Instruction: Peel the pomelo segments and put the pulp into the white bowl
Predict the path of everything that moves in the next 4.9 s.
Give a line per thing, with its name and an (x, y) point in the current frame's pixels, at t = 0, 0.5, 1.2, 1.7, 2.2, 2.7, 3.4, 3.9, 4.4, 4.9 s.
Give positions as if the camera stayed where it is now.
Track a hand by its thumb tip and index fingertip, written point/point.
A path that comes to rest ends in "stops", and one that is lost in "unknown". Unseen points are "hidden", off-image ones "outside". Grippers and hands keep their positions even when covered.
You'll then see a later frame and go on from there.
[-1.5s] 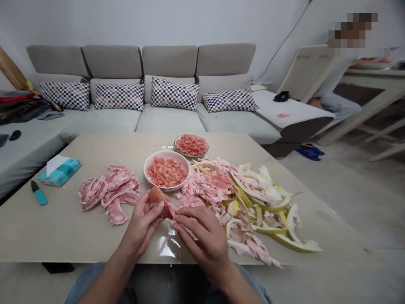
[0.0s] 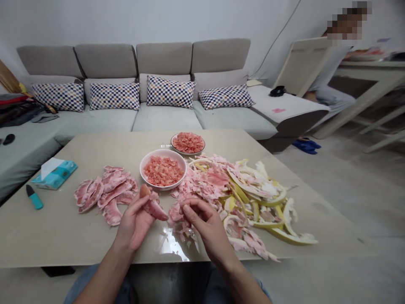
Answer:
pink pomelo segment: (154, 204) (156, 209) (165, 206) (172, 207) (168, 200) (171, 200) (167, 200) (164, 202) (161, 207) (160, 204)
left hand: (150, 196)/(150, 189) (149, 194)/(157, 189) (167, 208)/(161, 188) (172, 212)/(167, 191) (170, 206)/(159, 187) (163, 201)/(164, 189) (166, 204)/(163, 196) (170, 206)/(172, 202) (164, 202)/(171, 200) (163, 201)/(169, 196)
right hand: (184, 207)/(181, 208) (174, 187)/(171, 174) (180, 209)/(177, 214) (185, 212)/(181, 213) (180, 220)/(173, 221) (182, 214)/(177, 212) (170, 209)/(172, 224) (172, 211)/(173, 225) (180, 206)/(182, 221) (175, 209)/(176, 197)

